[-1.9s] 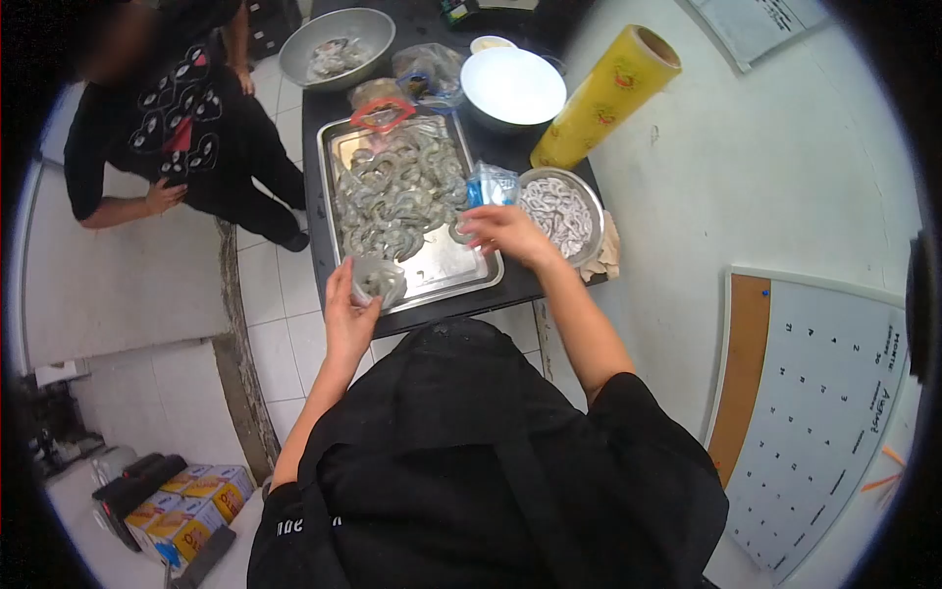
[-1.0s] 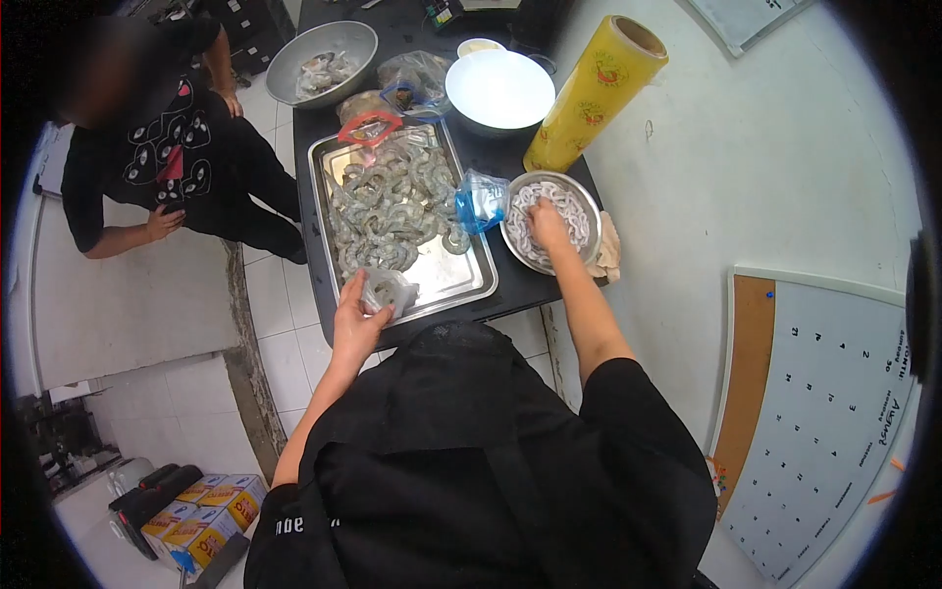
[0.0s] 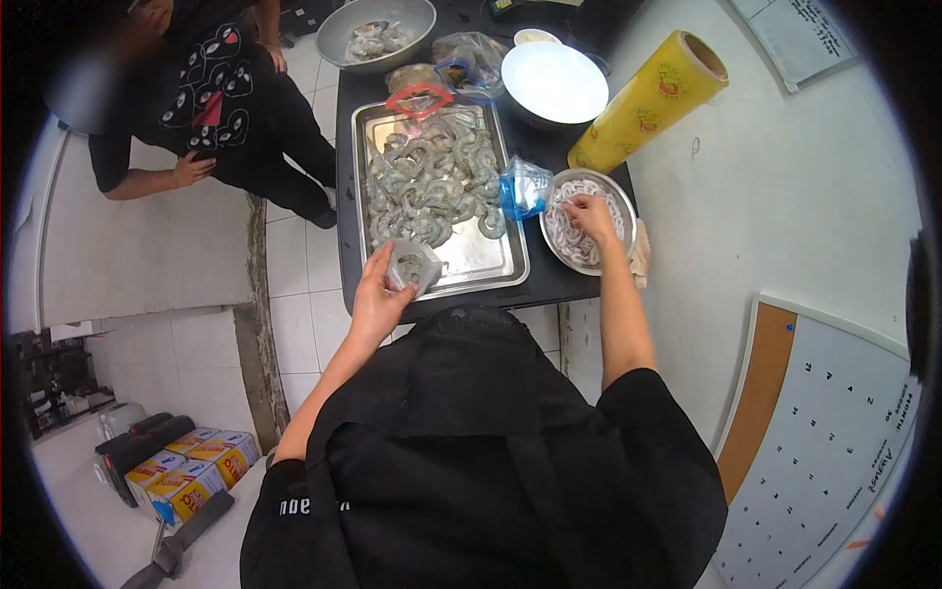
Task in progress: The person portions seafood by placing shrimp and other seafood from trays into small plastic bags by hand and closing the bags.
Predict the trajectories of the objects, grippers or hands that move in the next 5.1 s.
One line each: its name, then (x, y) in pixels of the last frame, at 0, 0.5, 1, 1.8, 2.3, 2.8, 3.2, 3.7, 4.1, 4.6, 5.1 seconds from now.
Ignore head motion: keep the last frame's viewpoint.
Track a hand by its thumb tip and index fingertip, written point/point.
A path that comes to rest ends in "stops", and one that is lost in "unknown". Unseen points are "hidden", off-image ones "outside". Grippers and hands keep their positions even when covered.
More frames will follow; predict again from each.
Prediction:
small clear plastic bag: (412, 268) (406, 273) (407, 280) (318, 247) (338, 262) (353, 258) (348, 253) (341, 223) (304, 209) (291, 202) (284, 204)
handful of white squid pieces: (568, 211) (521, 232) (411, 271) hidden hidden hidden hidden hidden hidden hidden hidden
left hand: (414, 290)/(392, 245) (409, 296)/(387, 247) (390, 288)/(387, 261) (288, 211)/(284, 193) (314, 254)/(324, 246) (314, 267)/(327, 258) (310, 248)/(318, 237) (341, 246)/(266, 194) (339, 204)/(317, 181) (344, 202)/(343, 182) (362, 206)/(333, 183)
right hand: (565, 207)/(569, 206) (528, 225)/(520, 222) (419, 273)/(417, 242) (323, 224)/(312, 197) (379, 228)/(372, 208) (369, 220)/(375, 220) (364, 222)/(366, 206) (329, 195)/(305, 190) (277, 211)/(241, 195) (283, 213)/(235, 184) (287, 223)/(285, 189)

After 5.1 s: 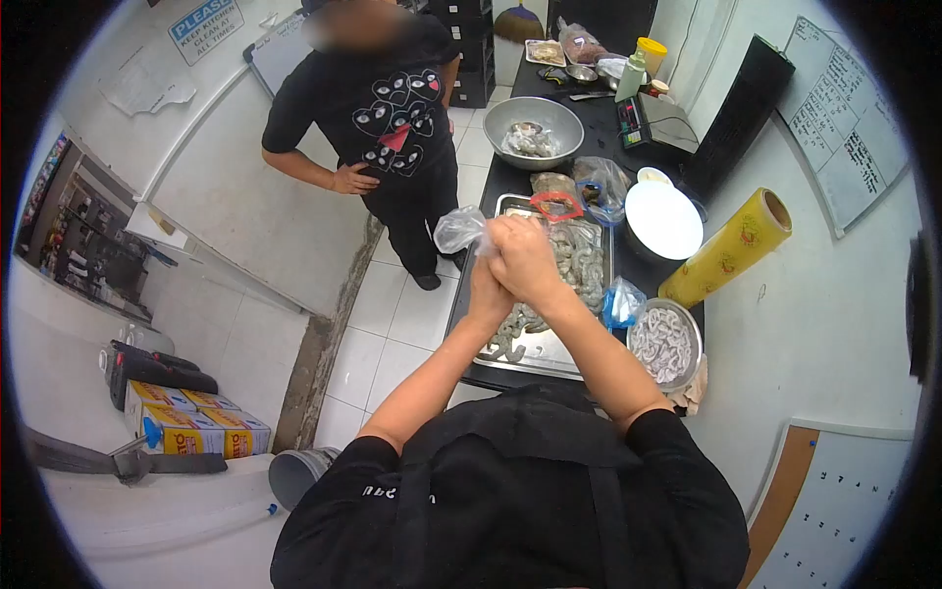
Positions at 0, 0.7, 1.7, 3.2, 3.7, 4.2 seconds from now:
small clear plastic bag: (474, 236) (507, 268) (538, 319) (516, 295) stops
left hand: (525, 265)/(509, 239) (506, 281)/(508, 261) (525, 296)/(533, 290) (508, 304)/(503, 299) (511, 297)/(512, 294) (514, 302)/(512, 292)
right hand: (478, 249)/(486, 225) (492, 289)/(481, 253) (514, 306)/(509, 306) (515, 307)/(519, 303) (518, 293)/(521, 289) (523, 295)/(526, 291)

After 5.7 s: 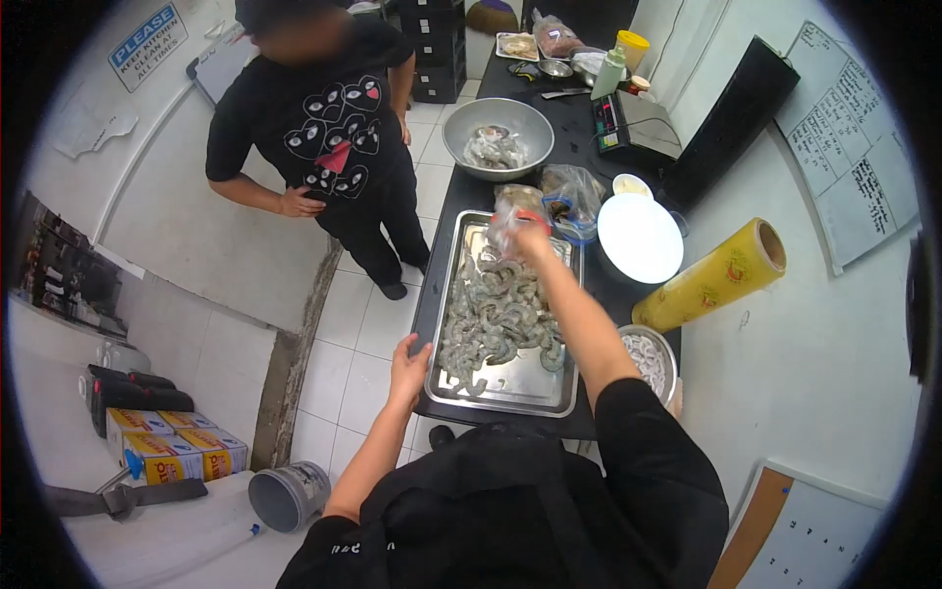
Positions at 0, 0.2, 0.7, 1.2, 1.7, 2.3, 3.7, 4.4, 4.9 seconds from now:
small clear plastic bag: (506, 233) (504, 153) hidden hidden hidden hidden hidden hidden hidden
small clear plastic bag: hidden hidden hidden hidden hidden hidden (561, 363) (522, 334) (508, 339)
left hand: (429, 345)/(414, 334) (436, 359)/(420, 350) (480, 354)/(475, 336) (563, 382)/(572, 366) (572, 369)/(584, 351) (572, 369)/(587, 349) (552, 350)/(553, 339) (488, 301)/(504, 308) (483, 341)/(476, 333)
right hand: (503, 228)/(504, 232) (505, 175)/(516, 179) (621, 334)/(621, 335) (589, 336)/(591, 335) (596, 336)/(605, 324) (595, 337)/(596, 327) (582, 335)/(577, 327) (559, 357)/(558, 352) (551, 347)/(549, 344)

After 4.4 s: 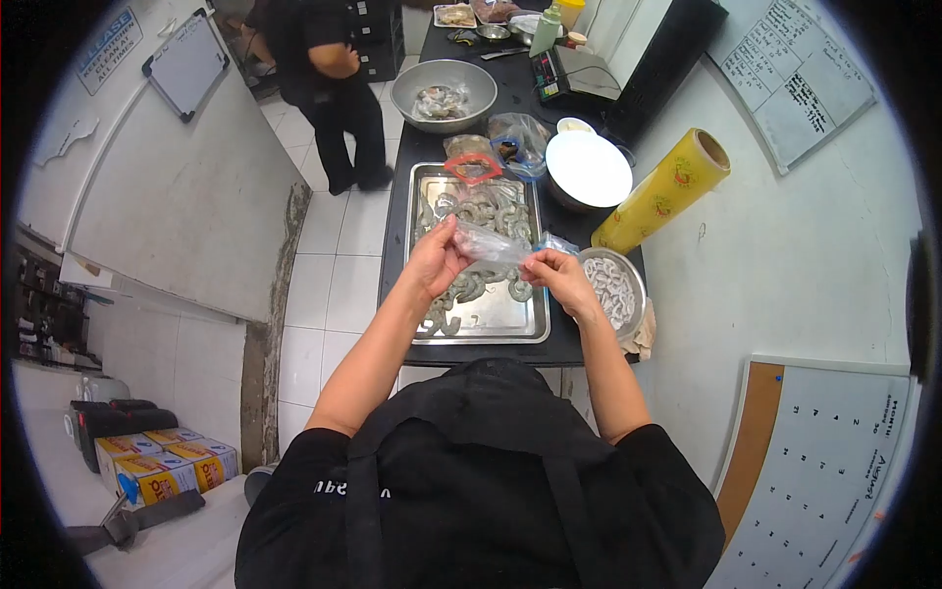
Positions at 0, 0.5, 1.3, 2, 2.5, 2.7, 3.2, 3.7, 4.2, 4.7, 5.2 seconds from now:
small clear plastic bag: (489, 246) (475, 251) (467, 273) (447, 257) (446, 279) (448, 287) (450, 286) (448, 289) stops
left hand: (452, 216)/(468, 221) (452, 259)/(444, 253) (448, 271)/(448, 255) (429, 264)/(426, 248) (434, 281)/(427, 275) (437, 287)/(430, 282) (439, 287)/(432, 281) (435, 291)/(429, 287) (432, 291)/(427, 287) stops
right hand: (527, 264)/(526, 263) (518, 250)/(516, 249) (494, 265)/(493, 263) (509, 160)/(506, 159) (518, 151)/(521, 150) (521, 150)/(523, 152) (518, 149)/(523, 147) (515, 162)/(517, 154) (516, 154)/(520, 156) (519, 145)/(520, 144) (520, 143)/(516, 147)

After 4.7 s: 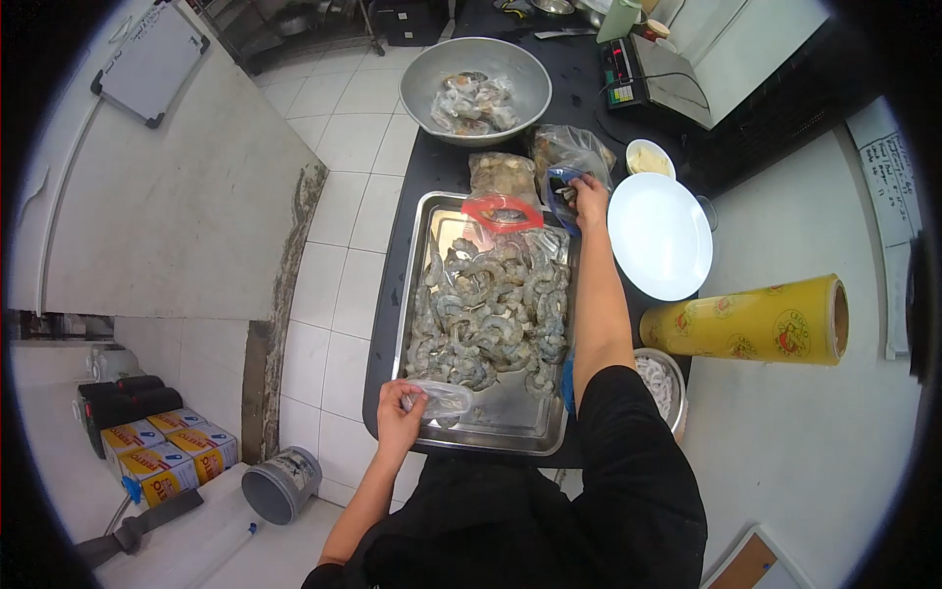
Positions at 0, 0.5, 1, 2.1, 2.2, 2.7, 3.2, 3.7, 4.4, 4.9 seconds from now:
small clear plastic bag: (440, 399) (436, 404) (425, 387) (432, 402) (434, 403) (433, 399) (418, 403) (425, 400) (425, 400) (408, 414)
handful of dark mussels: (571, 193) (568, 200) (448, 393) (434, 413) hidden hidden hidden hidden hidden hidden
handful of brown clams: hidden hidden hidden hidden hidden hidden hidden (518, 265) (482, 340) (417, 409)
left hand: (423, 399)/(417, 393) (417, 404)/(413, 397) (424, 400)/(412, 369) (416, 424)/(426, 399) (414, 421)/(424, 401) (409, 409)/(416, 383) (400, 419)/(399, 393) (406, 413)/(407, 388) (407, 414)/(403, 385) (398, 423)/(388, 395)
right hand: (573, 179)/(575, 176) (575, 185)/(568, 190) (441, 375)/(435, 377) (445, 408)/(441, 385) (450, 391)/(455, 359) (484, 254)/(490, 240) (511, 203)/(512, 206) (531, 247)/(515, 239) (491, 312)/(463, 312) (419, 394)/(411, 395)

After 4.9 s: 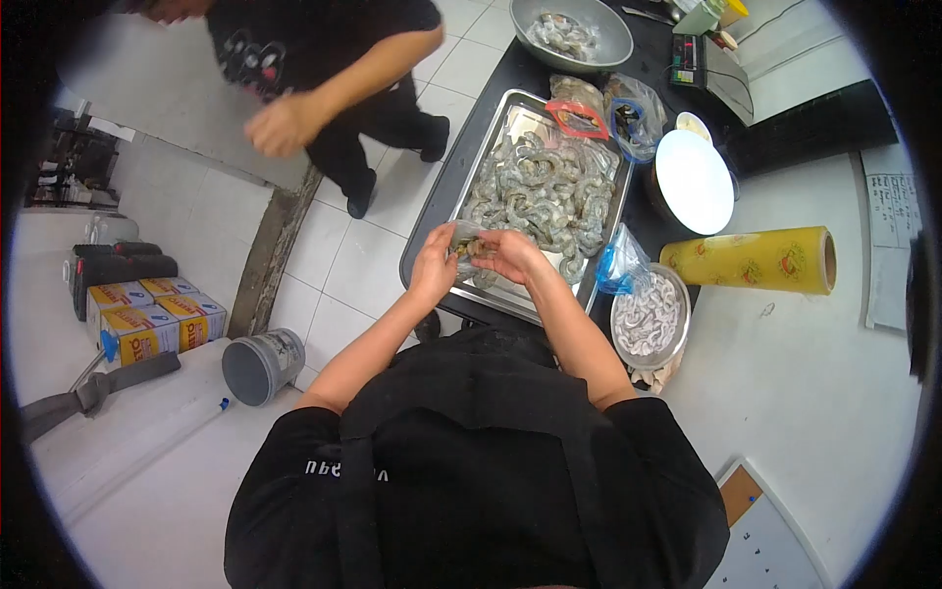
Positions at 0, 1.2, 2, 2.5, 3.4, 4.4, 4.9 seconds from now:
small clear plastic bag: (467, 247) (463, 232) (447, 240) (436, 245) (456, 252) (467, 251) (470, 246)
left hand: (454, 255)/(454, 225) (441, 239)/(443, 206) (433, 251)/(433, 219) (425, 254)/(424, 220) (442, 263)/(444, 226) (449, 256)/(453, 224) (458, 256)/(463, 222)
right hand: (482, 232)/(470, 235) (481, 277)/(480, 257) (452, 257)/(457, 251) (491, 269)/(492, 257) (553, 268)/(559, 258) (567, 278)/(570, 279) (565, 267)/(571, 260)

